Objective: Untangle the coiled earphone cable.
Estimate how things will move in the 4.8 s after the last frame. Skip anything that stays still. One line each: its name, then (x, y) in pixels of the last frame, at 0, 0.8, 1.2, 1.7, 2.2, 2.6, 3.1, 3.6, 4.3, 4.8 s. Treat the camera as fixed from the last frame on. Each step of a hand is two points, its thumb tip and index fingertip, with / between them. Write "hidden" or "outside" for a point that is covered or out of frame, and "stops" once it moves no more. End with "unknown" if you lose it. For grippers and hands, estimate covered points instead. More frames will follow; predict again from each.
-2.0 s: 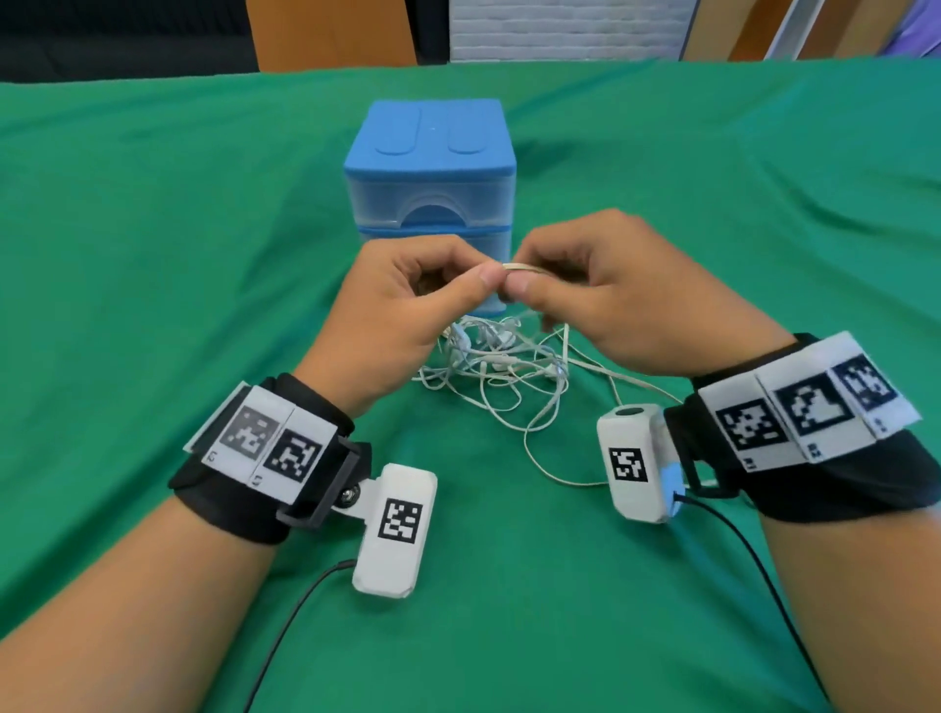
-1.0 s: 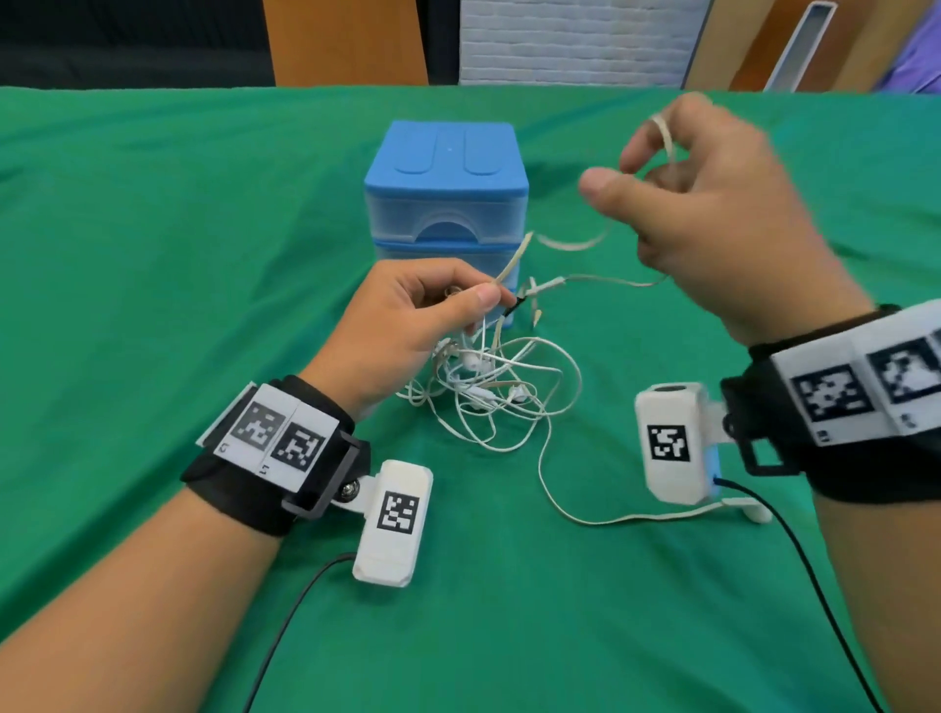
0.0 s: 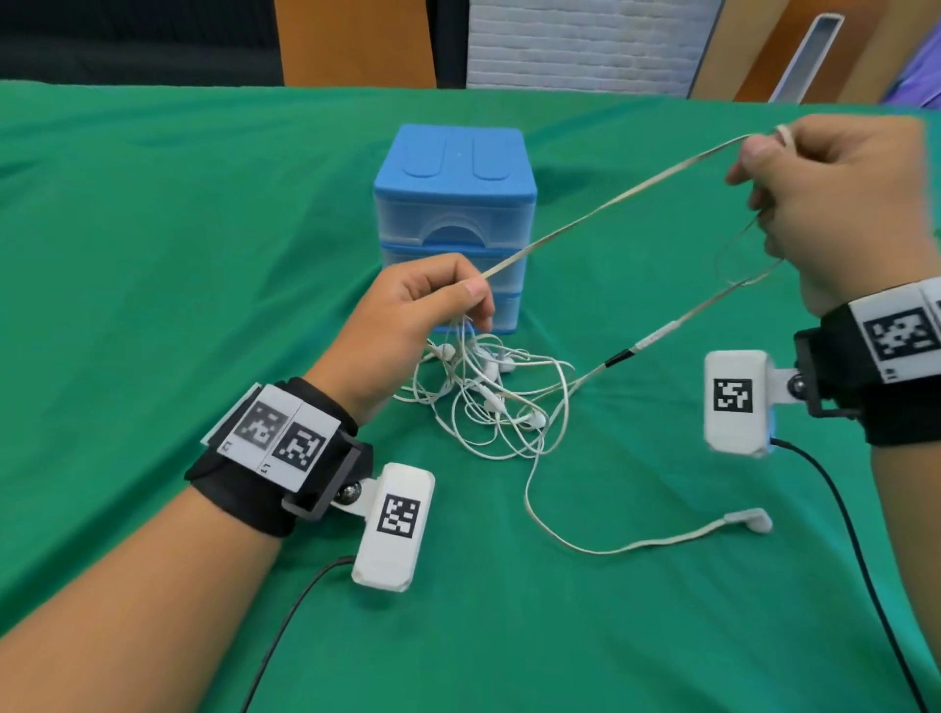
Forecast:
off-white flat-cable earphones with black splitter: (620, 353) (563, 373) (595, 359) (618, 369) (612, 379) (570, 387) (583, 345) (627, 283) (663, 196) (628, 228)
white round-cable earphones: (485, 385) (480, 391) (482, 390) (496, 397) (498, 399) (494, 403) (482, 389) (495, 368) (514, 343) (525, 377)
white earphones with long-stem earbuds: (493, 412) (484, 415) (485, 413) (489, 419) (495, 422) (493, 428) (479, 413) (489, 393) (489, 396) (480, 417)
left hand: (480, 290)/(484, 317) (494, 296)/(499, 323) (497, 295)/(492, 325) (552, 378)/(565, 334) (529, 420)/(529, 388) (524, 433)/(529, 386) (517, 395)/(507, 386) (502, 388)/(495, 369) (505, 413)/(509, 333) (489, 313)/(517, 259)
right hand: (749, 125)/(728, 173) (504, 316)/(491, 277) (620, 169)/(623, 213) (649, 220)/(656, 243) (682, 249)/(689, 211) (558, 402)/(533, 384) (588, 316)/(592, 322) (648, 178)/(644, 181) outside/(779, 50) (636, 63)/(610, 63)

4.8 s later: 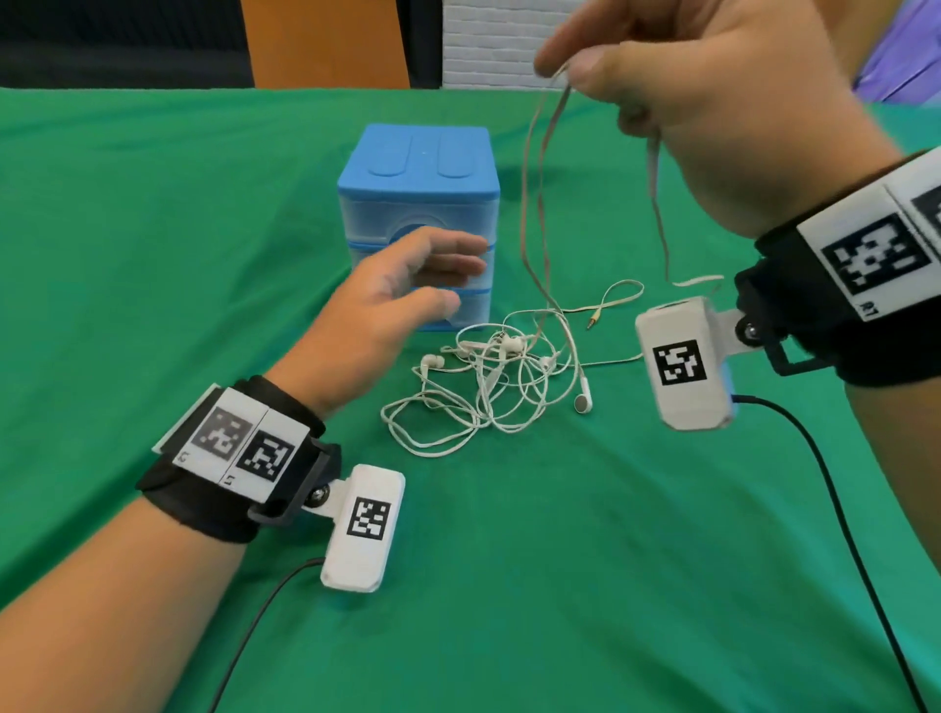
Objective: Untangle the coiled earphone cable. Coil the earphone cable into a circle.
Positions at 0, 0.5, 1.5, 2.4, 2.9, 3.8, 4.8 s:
off-white flat-cable earphones with black splitter: (581, 221) (562, 219) (495, 321) (551, 319) (559, 317) (593, 327) (609, 297)
white round-cable earphones: (493, 370) (455, 385) (447, 389) (453, 373) (451, 371) (443, 367) (444, 385)
left hand: (453, 308)/(480, 255) (486, 327)/(497, 332) (425, 256)/(474, 286) (454, 312)/(468, 305) (463, 297)/(466, 306) (441, 275)/(445, 281) (416, 278)/(420, 292)
right hand: (579, 60)/(556, 60) outside (484, 314)/(471, 287) (536, 286)/(550, 301) (539, 279)/(554, 294) (599, 289)/(609, 304) (519, 325)/(495, 316)

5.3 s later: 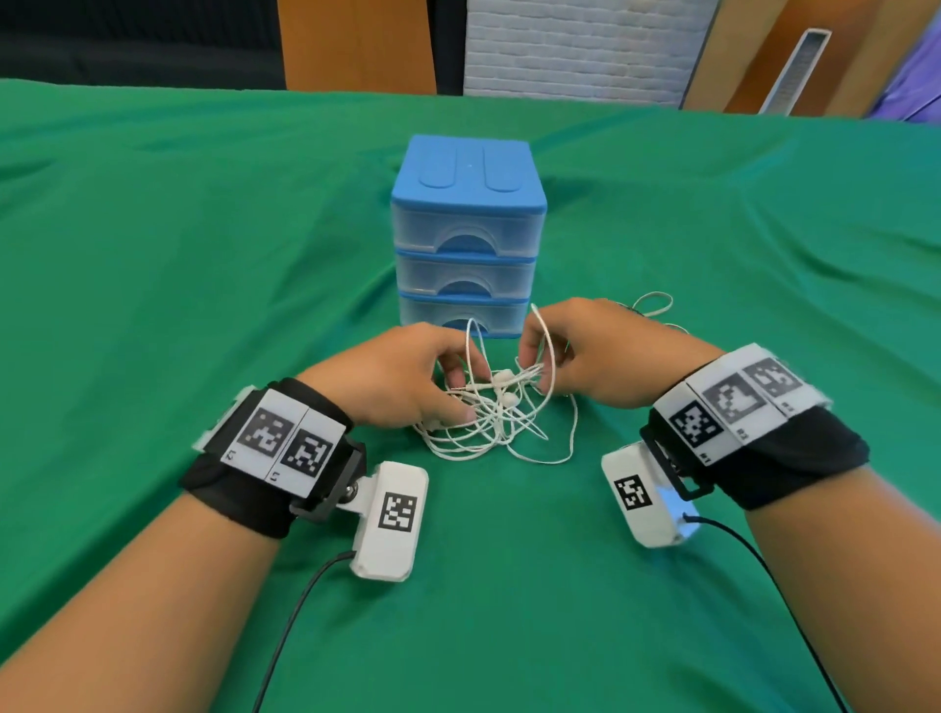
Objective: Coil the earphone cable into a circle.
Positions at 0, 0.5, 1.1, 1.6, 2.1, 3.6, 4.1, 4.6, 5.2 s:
white round-cable earphones: (493, 390) (478, 341) (445, 311) (431, 317) (426, 296) (485, 303) (476, 291) (463, 315) (498, 364)
white earphones with long-stem earbuds: (493, 415) (491, 394) (542, 379) (578, 367) (584, 382) (550, 407) stops
left hand: (474, 415)/(488, 384) (463, 308)/(477, 330) (405, 250)/(425, 276) (361, 244)/(399, 272) (341, 225)/(406, 218) (379, 240)/(415, 267) (359, 216)/(403, 229) (370, 219)/(375, 252) (495, 367)/(495, 358)
right hand: (544, 381)/(526, 367) (528, 390)/(534, 379) (591, 320)/(600, 328) (654, 293)/(665, 299) (656, 340)/(654, 354) (643, 303)/(644, 318) (612, 309)/(592, 309) (627, 293)/(610, 292) (571, 325)/(564, 316)

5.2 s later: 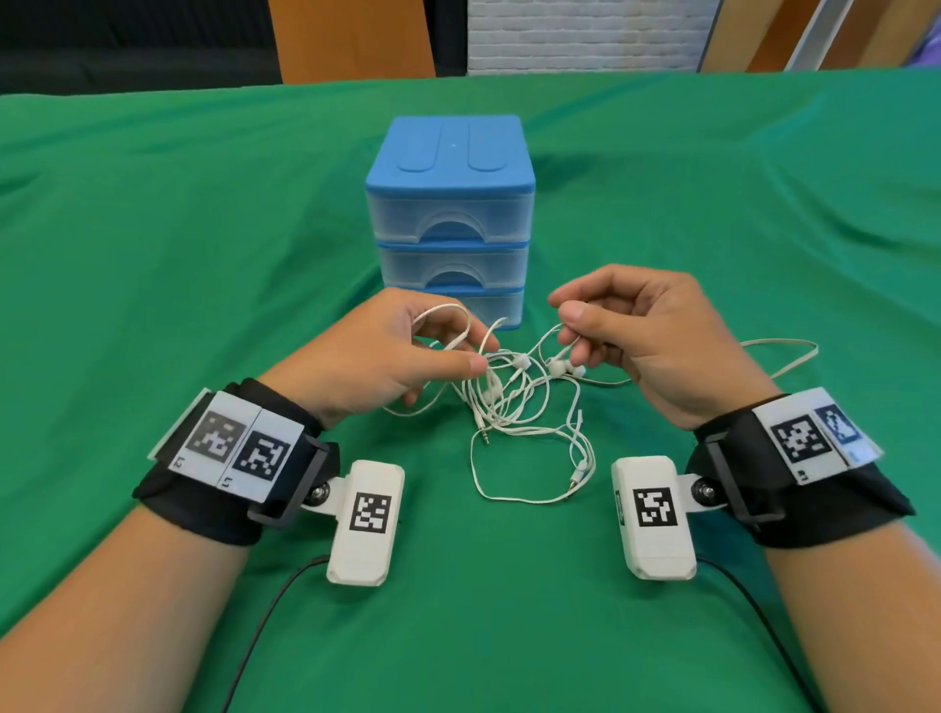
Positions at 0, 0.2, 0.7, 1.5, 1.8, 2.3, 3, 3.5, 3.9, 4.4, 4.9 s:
white round-cable earphones: (485, 360) (490, 356) (494, 358) (491, 326) (487, 316) (473, 315) (466, 324) (472, 343) (480, 310) (470, 322) (455, 340)
white earphones with long-stem earbuds: (529, 415) (529, 415) (529, 415) (529, 415) (529, 415) (529, 415) (509, 391) (502, 400) stops
left hand: (485, 364)/(485, 353) (499, 338)/(481, 349) (506, 340)/(480, 351) (478, 302)/(463, 324) (461, 290)/(445, 317) (434, 265)/(452, 254) (386, 248)/(397, 232) (464, 267)/(477, 255) (432, 264)/(447, 252) (397, 252)/(423, 233) (402, 221)/(430, 170)
right hand: (566, 314)/(558, 304) (547, 340)/(532, 319) (518, 356)/(511, 329) (552, 297)/(549, 299) (602, 268)/(605, 267) (580, 355)/(565, 364) (582, 361)/(568, 377) (513, 362)/(492, 308) (569, 283)/(573, 292) (636, 286)/(633, 300) (565, 298)/(540, 277)

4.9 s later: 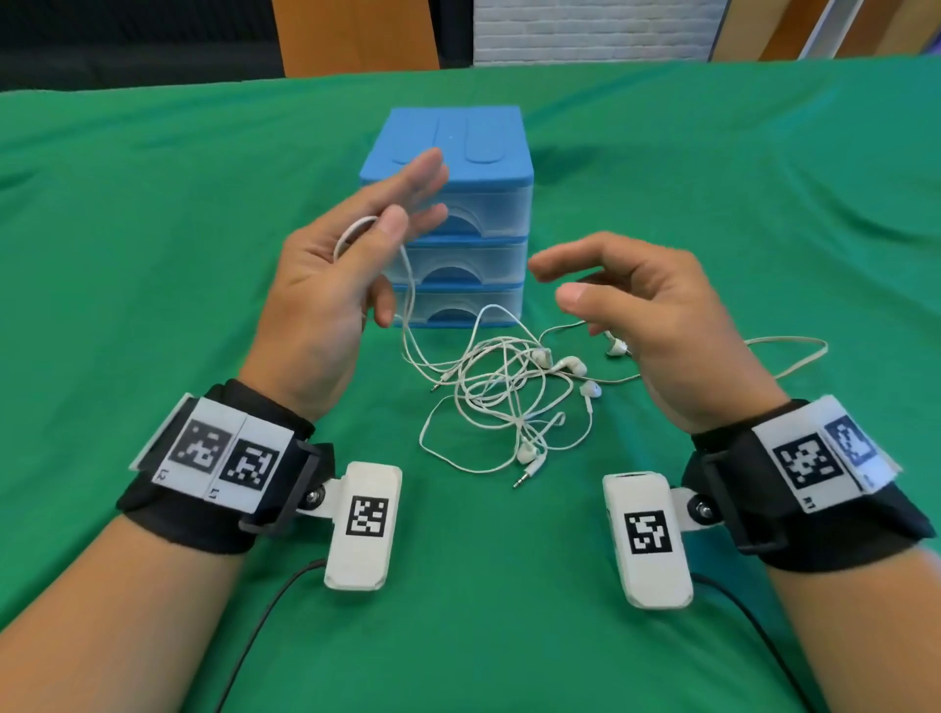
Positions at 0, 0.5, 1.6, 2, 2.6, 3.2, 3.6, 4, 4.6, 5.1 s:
white round-cable earphones: (448, 338) (479, 250) (511, 258) (471, 352) (624, 219) (412, 334) (468, 287) (629, 235) (649, 294) (664, 310)
left hand: (394, 215)/(422, 162) (421, 206)/(453, 168) (389, 204)/(384, 141) (467, 267)/(443, 223) (403, 239)/(437, 250) (406, 244)/(442, 170) (385, 233)/(375, 152) (449, 281)/(452, 213) (495, 391)/(516, 364) (494, 406)/(508, 369)
right hand: (562, 294)/(537, 273) (533, 268)/(545, 306) (692, 156)/(680, 161) (489, 285)/(527, 311) (828, 49)/(819, 126) (434, 379)/(426, 317) (494, 284)/(497, 301) (673, 75)/(655, 88) (645, 230)/(644, 240) (682, 257)/(668, 228)

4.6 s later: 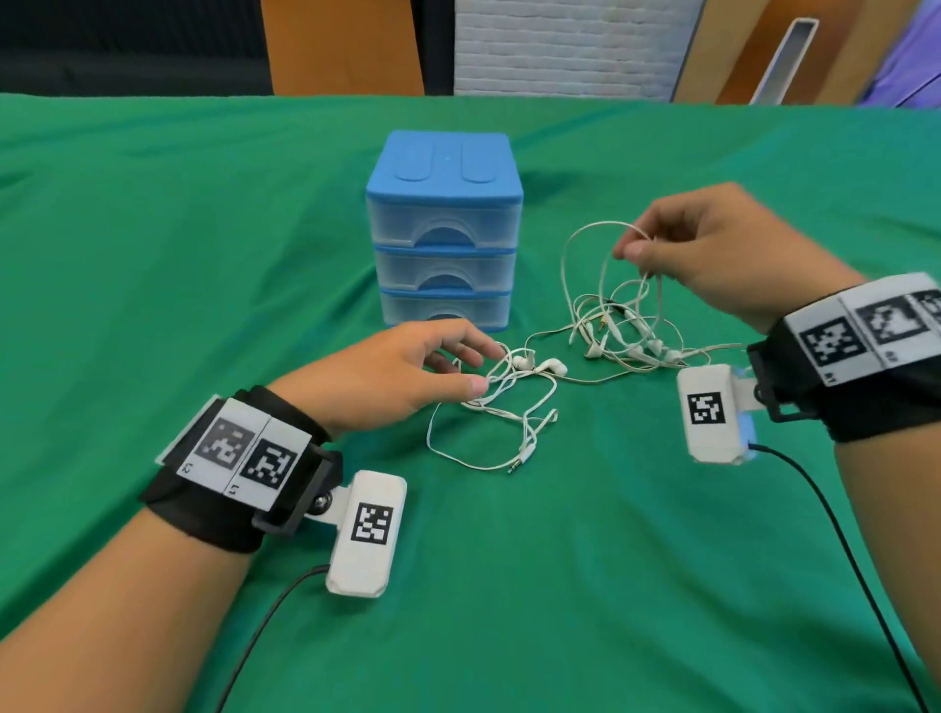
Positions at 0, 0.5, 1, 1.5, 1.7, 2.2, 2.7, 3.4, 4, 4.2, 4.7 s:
white round-cable earphones: (625, 301) (638, 316) stops
white earphones with long-stem earbuds: (503, 397) (503, 397) (497, 401) (489, 384) (483, 359) (477, 326) (460, 350) (477, 379) (516, 401) (507, 394) (470, 347)
left hand: (489, 385)/(508, 362) (488, 399)/(501, 367) (469, 430)/(481, 389) (470, 361)/(467, 363) (456, 319)/(457, 324) (421, 293)/(424, 300) (381, 283)/(387, 293) (406, 287)/(422, 278) (530, 397)/(548, 342) (531, 358)/(542, 361) (465, 268)/(463, 290)
right hand: (621, 245)/(620, 254) (652, 269)/(641, 244) (536, 333)/(503, 328) (530, 323)/(535, 326) (562, 288)/(556, 292) (688, 239)/(686, 239) (735, 237)/(738, 240) (673, 238)/(672, 238) (588, 247)/(581, 251) (566, 251)/(560, 254) (653, 267)/(654, 276)

